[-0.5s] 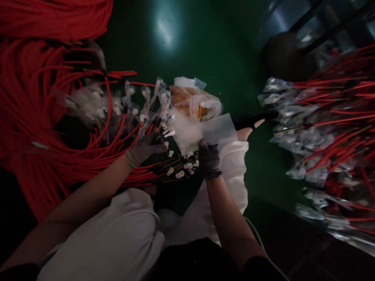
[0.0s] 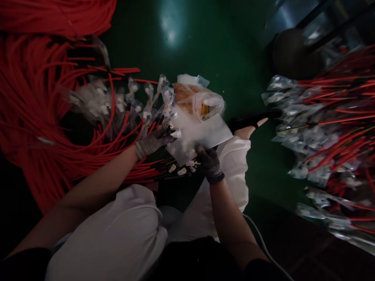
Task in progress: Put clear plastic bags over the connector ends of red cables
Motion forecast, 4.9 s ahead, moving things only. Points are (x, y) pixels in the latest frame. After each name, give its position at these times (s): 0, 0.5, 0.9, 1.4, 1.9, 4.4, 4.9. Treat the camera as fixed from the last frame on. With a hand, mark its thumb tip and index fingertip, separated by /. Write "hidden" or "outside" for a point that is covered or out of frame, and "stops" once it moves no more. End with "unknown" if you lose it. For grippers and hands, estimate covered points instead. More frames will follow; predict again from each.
red cable with white connectors: (163, 134) (163, 136) (162, 134) (167, 142) (164, 146) (158, 141) (155, 144)
clear plastic bag: (211, 134) (198, 127) (204, 136) (191, 136) (195, 143) (171, 134) (169, 137)
left hand: (175, 141)/(176, 136) (175, 147)/(175, 136) (175, 143)/(175, 138) (176, 151)/(173, 140) (174, 149)/(172, 140) unknown
right hand: (195, 145)/(196, 154) (188, 142)/(190, 152) (185, 146)/(184, 149) (183, 148)/(179, 150) (181, 151)/(181, 151) (167, 140)/(171, 140) (204, 112)/(204, 113)

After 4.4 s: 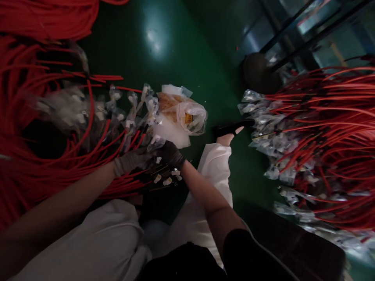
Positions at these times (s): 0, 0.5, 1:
red cable with white connectors: (142, 151) (139, 155) (132, 149)
clear plastic bag: (156, 144) (153, 147) (143, 139)
right hand: (152, 150)/(156, 150) (189, 121)/(188, 121) (152, 153)/(155, 157)

